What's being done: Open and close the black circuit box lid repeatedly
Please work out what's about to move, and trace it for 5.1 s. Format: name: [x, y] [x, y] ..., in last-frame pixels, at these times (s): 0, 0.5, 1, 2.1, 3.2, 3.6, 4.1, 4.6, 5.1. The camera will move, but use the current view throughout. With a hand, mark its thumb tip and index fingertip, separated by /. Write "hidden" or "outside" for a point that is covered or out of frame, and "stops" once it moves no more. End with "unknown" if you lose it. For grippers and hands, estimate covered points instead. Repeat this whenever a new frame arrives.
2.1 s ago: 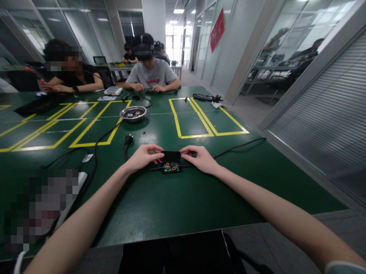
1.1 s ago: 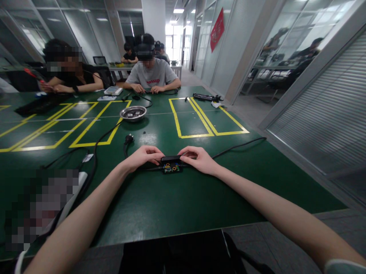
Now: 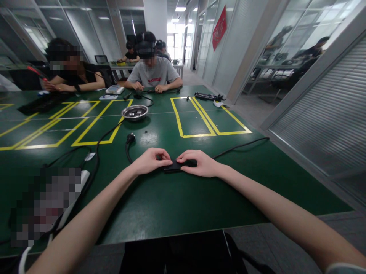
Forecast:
black plastic box lid: [173, 165] [174, 166] [176, 163] [179, 161] [179, 158] [179, 157] [227, 123] [233, 125] [232, 127]
black plastic box base: [173, 170] [173, 171] hidden [179, 165] [179, 161] [204, 143] [226, 126] [232, 128] [231, 130]
left hand: [174, 163]/[170, 164] [180, 162]/[169, 164] [180, 165]/[170, 165] [184, 171]/[169, 161] [176, 165]/[175, 157] [176, 160]/[177, 148] [174, 164]/[178, 154] [174, 164]/[179, 154] [174, 163]/[179, 157]
right hand: [181, 170]/[179, 168] [179, 172]/[180, 168] [179, 172]/[180, 168] [182, 170]/[183, 166] [183, 166]/[179, 157] [184, 162]/[172, 153] [223, 126]/[226, 117] [229, 128]/[233, 121] [228, 133]/[233, 127]

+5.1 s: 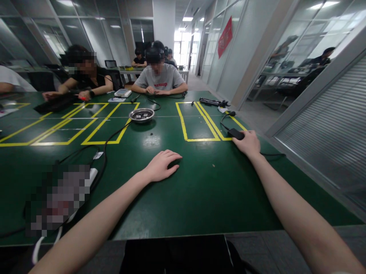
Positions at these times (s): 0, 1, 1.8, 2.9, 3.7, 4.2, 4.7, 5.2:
black plastic box lid: [236, 133] [239, 134] hidden hidden [180, 154] stops
circuit board with black power cord: hidden [235, 138] hidden [191, 162] [188, 162] [185, 165] [183, 167] [180, 165]
black plastic box base: [235, 136] [234, 140] hidden [181, 182] [181, 182] [181, 182] [181, 182] [180, 176]
left hand: [178, 166]/[183, 160] [177, 166]/[181, 164] [177, 166]/[181, 164] [181, 179]/[185, 157] [180, 169]/[182, 158] [182, 179]/[181, 166] [183, 177]/[180, 165] [182, 171]/[181, 163]
right hand: [232, 139]/[237, 133] [238, 135]/[243, 131] unknown

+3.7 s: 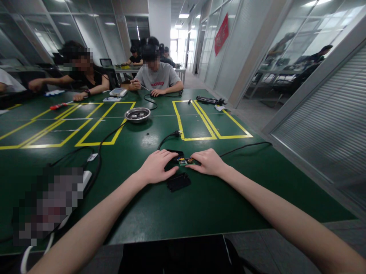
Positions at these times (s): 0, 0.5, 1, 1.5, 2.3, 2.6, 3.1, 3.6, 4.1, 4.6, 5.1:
circuit board with black power cord: [185, 161] [183, 165] [181, 167] [177, 165] [175, 163] [175, 163] [175, 163] [177, 162] [175, 165] [178, 171] [177, 168]
black plastic box base: [178, 182] [178, 182] [178, 182] [178, 176] [178, 176] [178, 175] [178, 175] [179, 173] [179, 173] [179, 173] [177, 170]
left hand: [177, 169]/[179, 158] [180, 179]/[178, 166] [180, 177]/[178, 164] [180, 171]/[178, 162] [178, 178]/[178, 156] [177, 175]/[179, 156] [177, 172]/[178, 155] [175, 161]/[173, 154] [168, 154]/[158, 165] [168, 160]/[155, 169] [165, 159]/[156, 169]
right hand: [185, 167]/[192, 164] [183, 170]/[190, 166] [189, 167]/[185, 162] [185, 164]/[184, 165] [182, 163]/[180, 165] [182, 162]/[180, 164] [182, 162]/[180, 163] [182, 160]/[180, 161] [191, 155]/[198, 163] [194, 159]/[207, 166] [191, 161]/[203, 167]

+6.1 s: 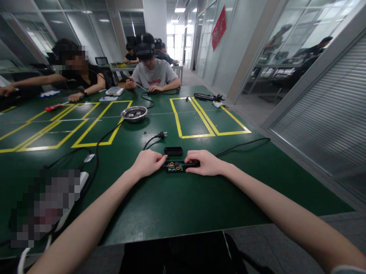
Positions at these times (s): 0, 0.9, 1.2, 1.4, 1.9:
left hand: [167, 156]/[156, 169] [166, 158]/[159, 167] [166, 158]/[159, 165] [164, 154]/[164, 155] [166, 158]/[167, 149]
right hand: [186, 171]/[187, 167] [186, 158]/[194, 167] [185, 158]/[193, 167] [185, 158]/[193, 165] [184, 155]/[181, 151]

